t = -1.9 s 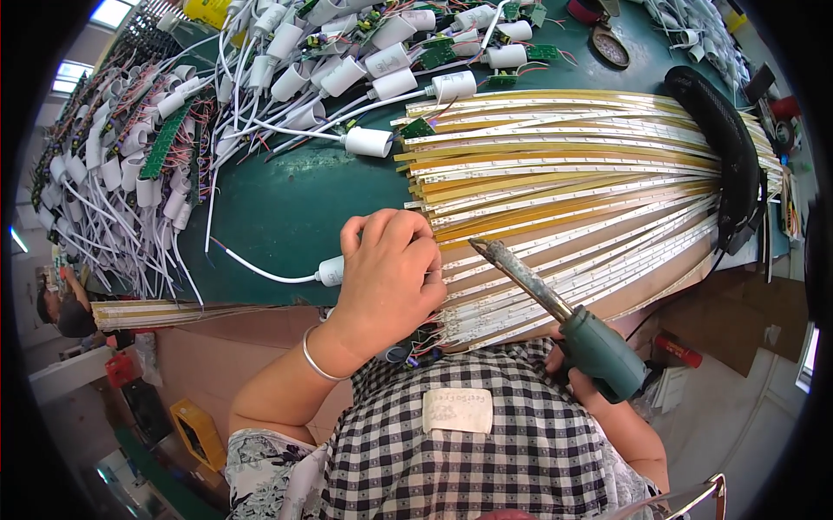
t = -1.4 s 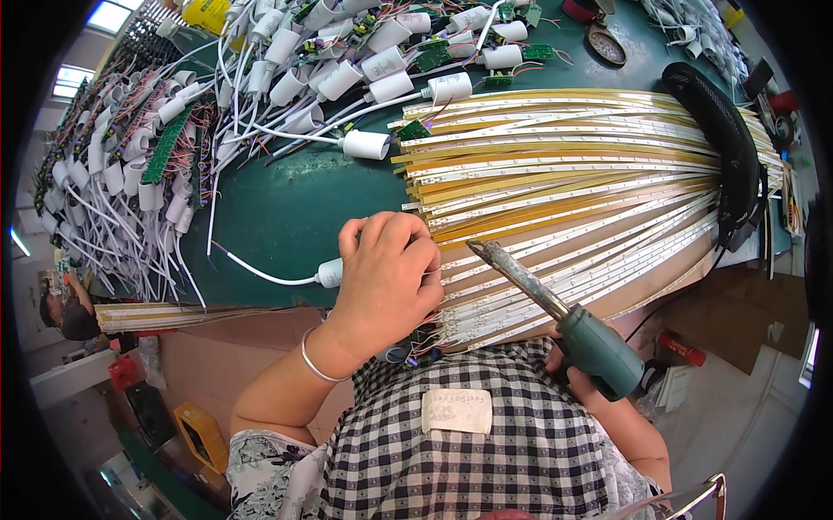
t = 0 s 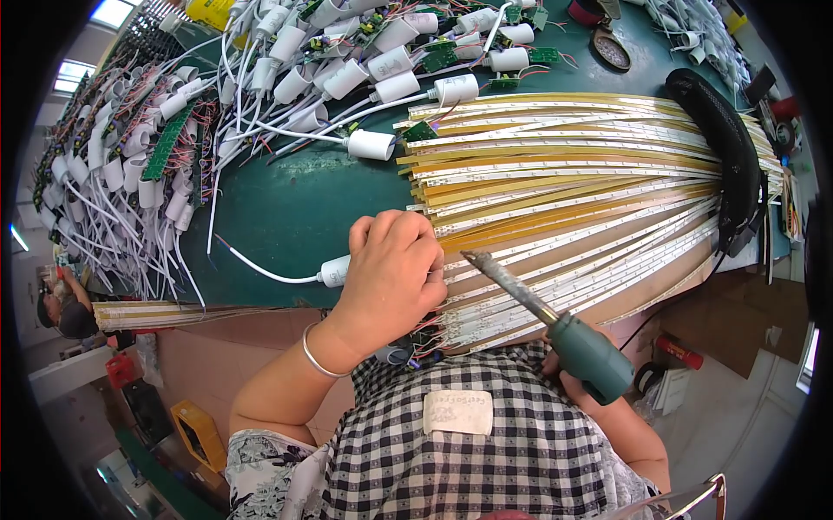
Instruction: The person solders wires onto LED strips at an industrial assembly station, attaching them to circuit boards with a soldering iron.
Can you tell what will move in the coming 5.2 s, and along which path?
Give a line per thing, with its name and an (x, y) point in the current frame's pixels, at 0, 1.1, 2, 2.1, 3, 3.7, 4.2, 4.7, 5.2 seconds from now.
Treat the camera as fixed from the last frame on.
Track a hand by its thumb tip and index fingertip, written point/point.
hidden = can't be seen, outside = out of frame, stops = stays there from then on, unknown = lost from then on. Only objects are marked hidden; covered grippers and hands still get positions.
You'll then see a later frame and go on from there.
green soldering gun: (569, 333) (614, 308) (665, 293) (665, 294) (675, 225) (661, 235) (684, 251) (703, 261) (709, 275)
white end cap with cable and circuit board: (337, 270) (331, 272) (294, 315) (294, 315) (349, 266) (356, 316) stops
bundle of yellow and white LED strips: (573, 156) (573, 156) (573, 156) (573, 156) (573, 156) (573, 156) (573, 152) (570, 150) (580, 135)
white LED strip: hidden hidden (537, 253) (537, 253) (537, 253) (553, 268) (572, 249) stops
left hand: (430, 273)/(429, 272) (430, 269)/(427, 261) outside outside (357, 280)/(354, 234) (446, 264)/(443, 241) (451, 245)/(446, 236) (500, 169)/(521, 120) (484, 170)/(494, 139)
right hand: (549, 373)/(549, 345) (597, 358)/(585, 312) (642, 347)/(639, 294) (643, 346)/(639, 293) (674, 276)/(648, 231) (648, 286)/(630, 231) (668, 303)/(654, 246) (685, 306)/(678, 249) (687, 321)/(682, 265)

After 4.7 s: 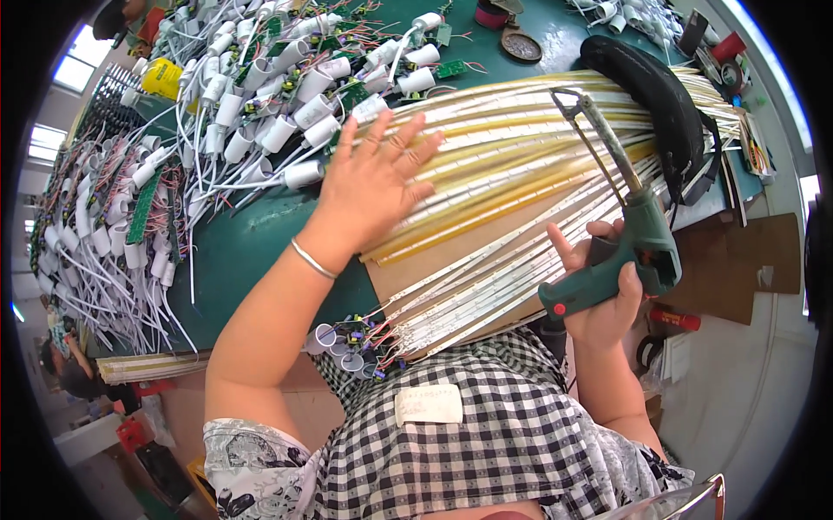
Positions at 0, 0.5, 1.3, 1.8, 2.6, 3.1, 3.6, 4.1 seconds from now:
green soldering gun: (643, 217) (652, 229) (643, 230) (636, 225) (629, 227) (626, 223) stops
white end cap with cable and circuit board: (303, 173) (303, 173) (303, 173) (303, 173) (303, 173) (303, 173) (303, 173) (304, 153)
bundle of yellow and white LED strips: (501, 149) (503, 133) (491, 130) stops
white LED strip: hidden (504, 191) (515, 219) (494, 226) stops
white LED strip: hidden hidden (509, 188) (500, 194) (487, 214) stops
left hand: (428, 184)/(438, 134) (409, 187)/(410, 158) (405, 260)/(400, 266) (400, 244)/(388, 240) (385, 221)/(379, 211) (398, 250)/(395, 248) (371, 207)/(350, 198) (298, 180)/(298, 157)
right hand: (634, 267)/(615, 214) (638, 281)/(622, 228) (630, 285)/(612, 226) (626, 280)/(608, 223) (622, 280)/(602, 229) (621, 279)/(600, 229) stops

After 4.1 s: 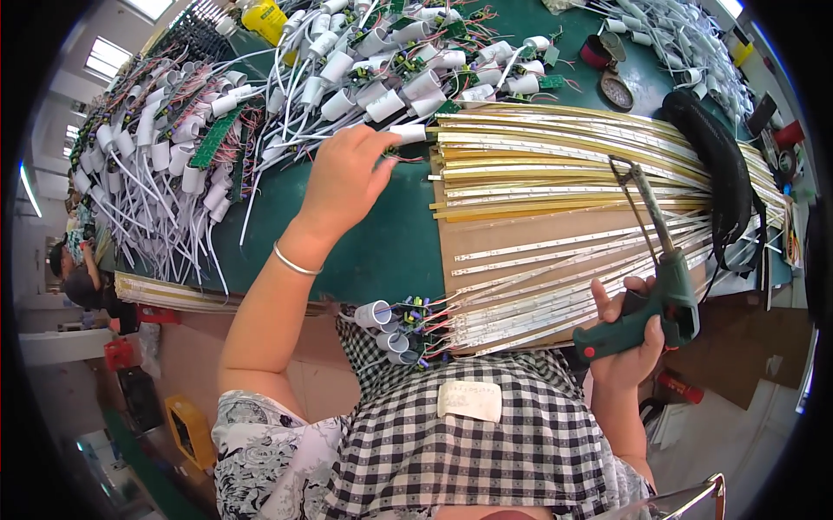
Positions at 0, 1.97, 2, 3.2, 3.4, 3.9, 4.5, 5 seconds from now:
green soldering gun: (673, 274) (567, 345) (567, 345) (564, 351) (565, 352) (550, 347) (554, 353) (559, 349)
white end cap with cable and circuit board: (407, 133) (367, 238) (367, 238) (376, 235) stops
left hand: (392, 156)/(399, 134) (434, 281)/(442, 275) stops
right hand: (658, 320)/(650, 274) (556, 382)/(555, 355) (554, 382)/(556, 351) (554, 377)/(555, 361) (553, 384)/(550, 362) (542, 390)/(552, 348) (541, 390)/(552, 349) (554, 378)/(557, 345)

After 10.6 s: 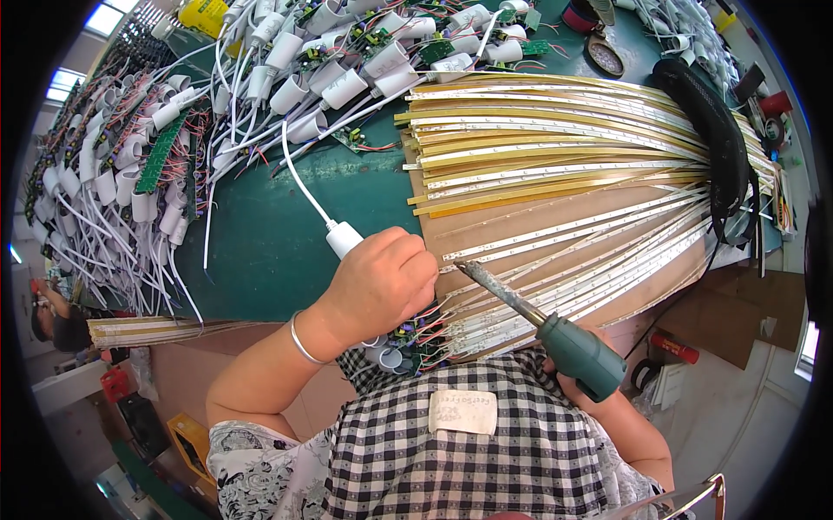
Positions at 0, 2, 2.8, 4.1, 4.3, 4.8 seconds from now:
green soldering gun: (556, 334) (542, 342) (576, 336) (614, 322) (620, 321) (635, 313)
white end cap with cable and circuit board: (345, 239) (346, 239) (344, 239) (342, 243) (337, 264) (353, 327)
left hand: (423, 277)/(423, 273) (426, 282)/(419, 278) (422, 282)/(417, 277) (316, 239)/(342, 217) (311, 261)/(331, 240) (342, 349)/(353, 316)
right hand: (546, 376)/(555, 335) (536, 378)/(544, 340) (556, 372)/(558, 338) (596, 362)/(581, 322) (602, 364)/(587, 318) (619, 365)/(596, 310)

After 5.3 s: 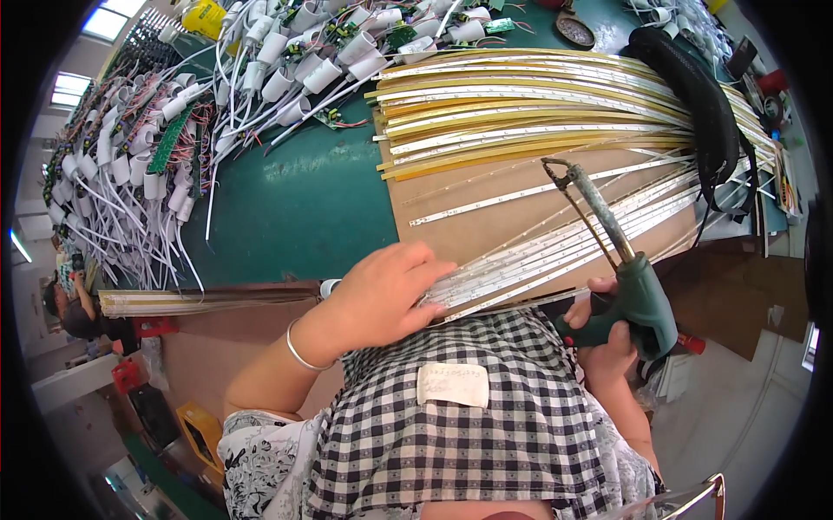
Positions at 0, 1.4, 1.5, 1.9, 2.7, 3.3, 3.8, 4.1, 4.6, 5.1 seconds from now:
green soldering gun: (636, 278) (648, 248) (645, 246) (658, 251) (663, 249) (669, 256) (671, 253) (674, 246) (662, 249) (654, 240)
white LED strip: (536, 190) (536, 190) (536, 190) (549, 188) (557, 206) (544, 205) stops
thin white LED strip: (527, 172) (533, 159) (535, 163) (545, 167) (531, 173) stops
left hand: (437, 311)/(452, 265) (423, 213)/(421, 209) (424, 209)/(417, 207) (428, 202)/(419, 226) (429, 247)/(410, 239) (464, 190)/(465, 175) (462, 205)/(478, 178) (324, 139)/(323, 117) (337, 97)/(334, 92) (304, 113)/(306, 80)
right hand: (621, 328)/(599, 274) (636, 296)/(619, 249) (635, 295)/(618, 250) (647, 293)/(629, 253) (652, 294)/(632, 250) (654, 299)/(642, 252) (661, 297)/(646, 255) (661, 293)/(648, 246) (649, 295)/(640, 247) (641, 287)/(629, 245)

